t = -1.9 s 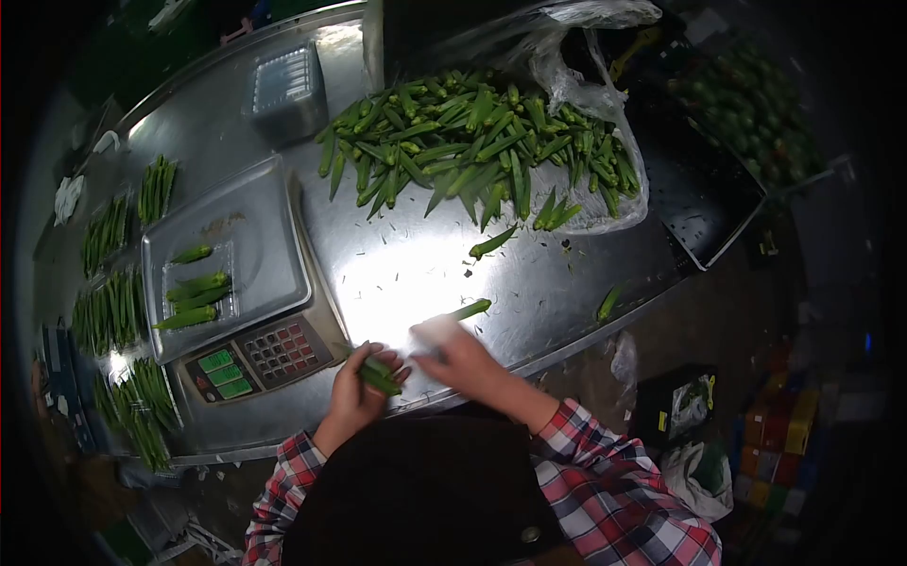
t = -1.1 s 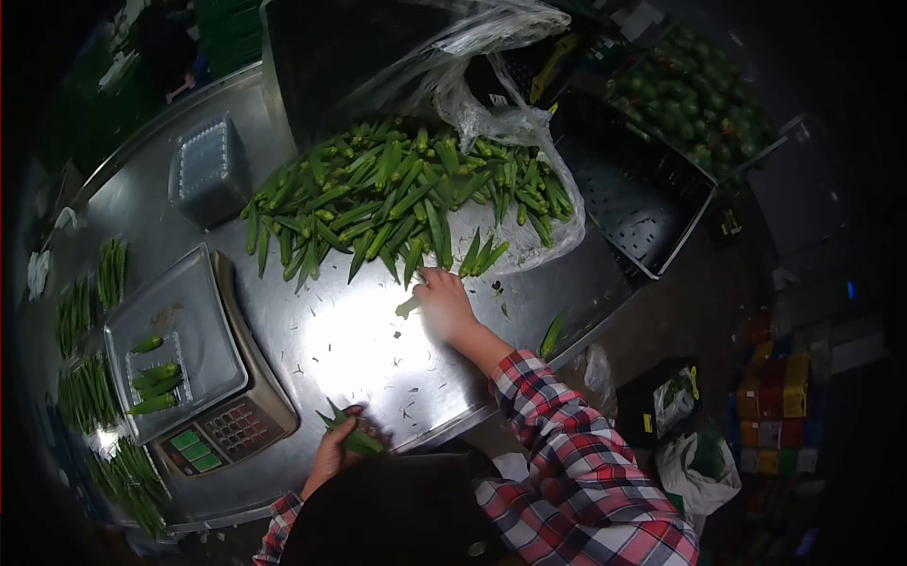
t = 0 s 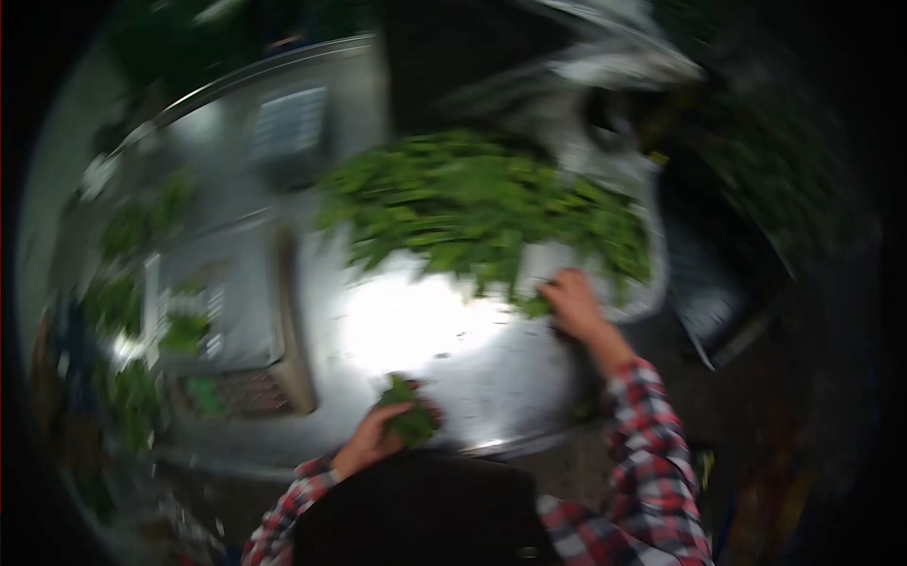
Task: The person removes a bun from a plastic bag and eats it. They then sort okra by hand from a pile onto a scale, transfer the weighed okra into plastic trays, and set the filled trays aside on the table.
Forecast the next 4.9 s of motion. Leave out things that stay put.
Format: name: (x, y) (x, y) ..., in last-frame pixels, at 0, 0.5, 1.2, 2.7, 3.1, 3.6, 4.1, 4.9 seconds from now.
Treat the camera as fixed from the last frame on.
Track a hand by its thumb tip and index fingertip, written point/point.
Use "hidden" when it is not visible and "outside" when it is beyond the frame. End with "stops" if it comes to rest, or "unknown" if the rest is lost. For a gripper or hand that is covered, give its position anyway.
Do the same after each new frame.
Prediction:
bunch of okra: (408, 413) (182, 348) (196, 311) stops
small bunch of okra: (536, 301) (510, 357) (169, 303) hidden hidden hidden hidden hidden
left hand: (406, 406)/(416, 388) (182, 356)/(175, 333) (148, 338)/(136, 319) (154, 339)/(150, 323) (178, 348)/(171, 326) (177, 337)/(168, 310) (181, 340)/(168, 311) (154, 411)/(148, 399)
right hand: (556, 308)/(544, 291) (514, 388)/(512, 366) (174, 321)/(169, 288) (361, 210)/(351, 186) (345, 202)/(330, 188) (190, 288)/(189, 265) (347, 214)/(345, 188) (226, 266)/(228, 247)

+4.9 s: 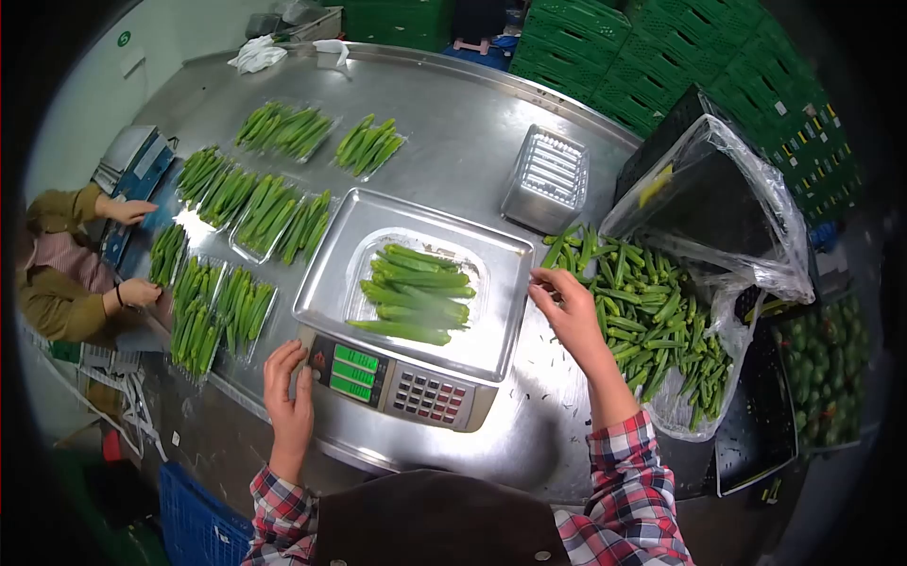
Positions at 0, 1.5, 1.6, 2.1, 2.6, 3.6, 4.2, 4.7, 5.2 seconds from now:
clear plastic tray: (414, 289) (414, 289) (414, 289) (414, 289) (414, 289) hidden hidden (171, 397) (152, 283)
okra pod: hidden hidden hidden (439, 428) (516, 448) hidden hidden hidden hidden
left hand: (307, 372)/(304, 354) (302, 356)/(300, 340) (303, 355)/(303, 340) (305, 365)/(307, 351) (303, 318)/(297, 292) unknown
right hand: (529, 291)/(532, 273) (441, 287)/(443, 273) (436, 290)/(441, 276) (470, 405)/(476, 399) (533, 400)/(530, 410) unknown

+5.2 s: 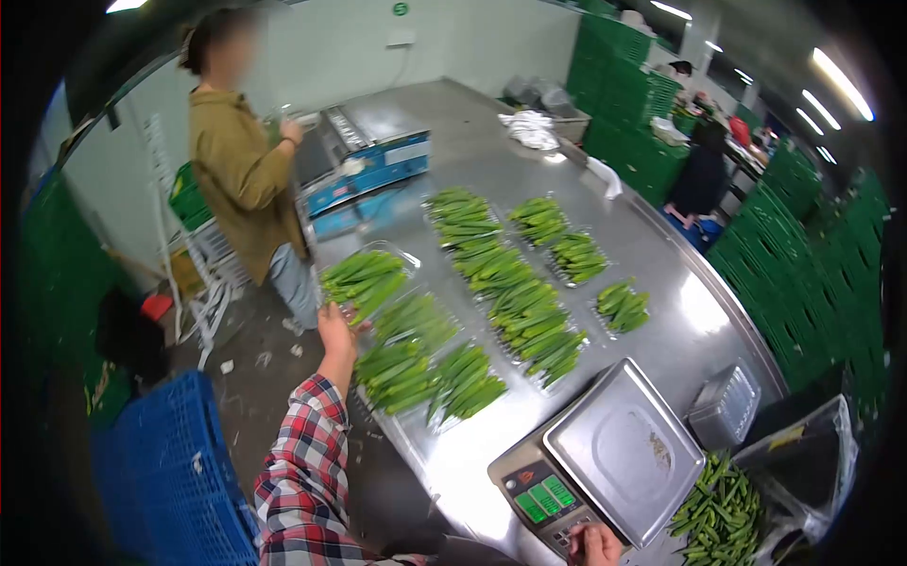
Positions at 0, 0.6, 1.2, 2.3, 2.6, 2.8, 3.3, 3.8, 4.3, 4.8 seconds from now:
clear plastic tray: (367, 280) (381, 262) (381, 262) (381, 262) (381, 262) (381, 262) hidden hidden hidden hidden
clear plastic tray: hidden hidden hidden (689, 461) outside outside outside stops
okra pod: hidden hidden (579, 528) (591, 552) outside outside outside outside outside hidden
left hand: (332, 304)/(334, 300) (374, 274)/(360, 272) (573, 546)/(582, 529) (604, 559)/(599, 555) outside outside outside outside outside outside
right hand: (591, 528)/(574, 537) (624, 495)/(603, 497) (619, 513)/(624, 493) (681, 520)/(690, 511) outside outside outside/(733, 561) outside (740, 534)/(744, 523) (712, 565)/(717, 557)

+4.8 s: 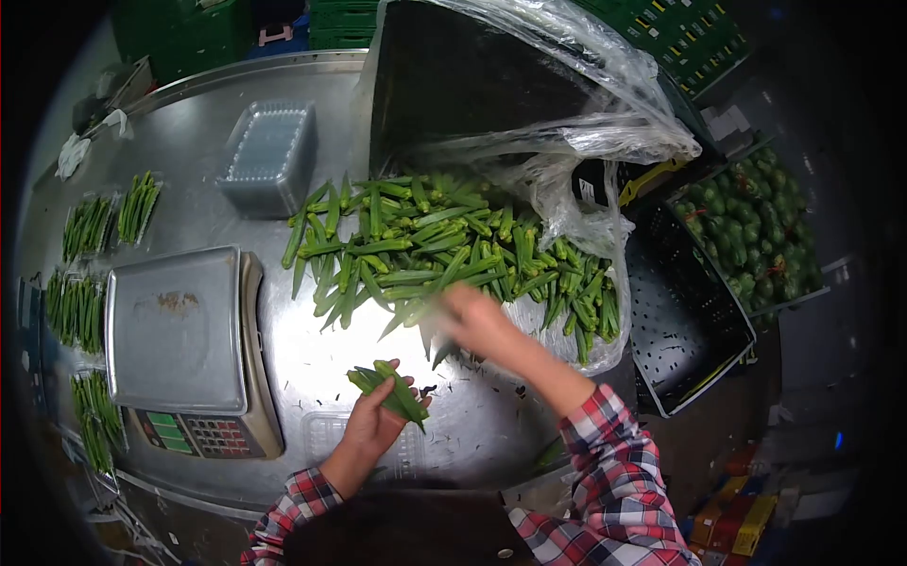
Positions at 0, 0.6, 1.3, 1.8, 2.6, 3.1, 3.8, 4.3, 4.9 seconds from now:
bunch of okra: (390, 392) (392, 388) (386, 414) (350, 466) (358, 447) (320, 461) (341, 460) (355, 454) (355, 454)
okra pod: hidden (396, 400) (396, 400) (396, 400) (396, 400) (396, 400) (350, 445) hidden hidden
left hand: (389, 378)/(396, 361) (389, 379)/(395, 363) (379, 423)/(389, 399) (339, 473)/(355, 451) (349, 437)/(362, 427) (339, 471)/(336, 444) (322, 476)/(299, 445) (356, 488)/(353, 475) (348, 484)/(347, 465)
right hand: (436, 328)/(439, 307) (449, 322)/(441, 306) (473, 289)/(486, 263) (474, 274)/(475, 264) (383, 461)/(370, 433) (436, 373)/(442, 355) (362, 470)/(367, 451) (324, 346)/(319, 340) (334, 276)/(329, 257)

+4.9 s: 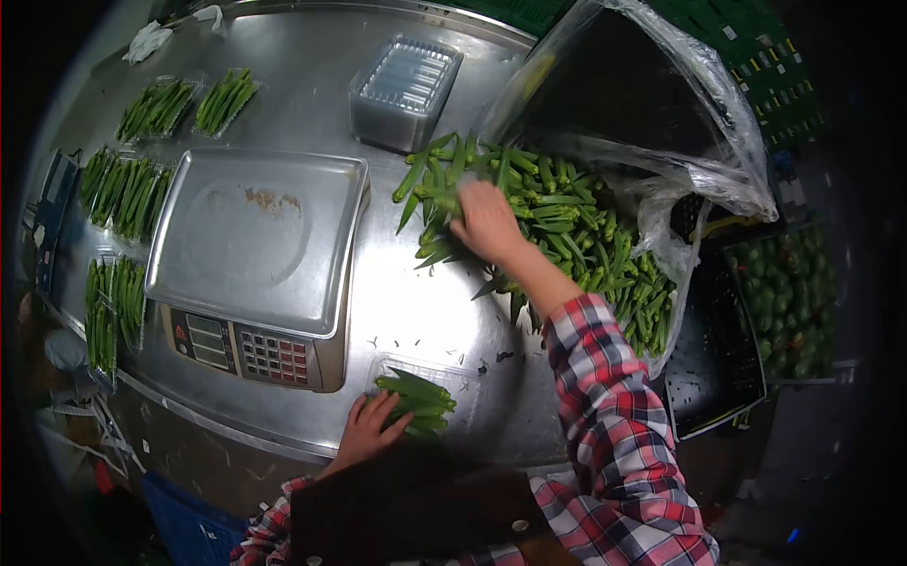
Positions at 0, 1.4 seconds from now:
left hand: (401, 434)/(410, 414) (380, 408)/(376, 393)
right hand: (457, 223)/(459, 203) (445, 421)/(449, 386)

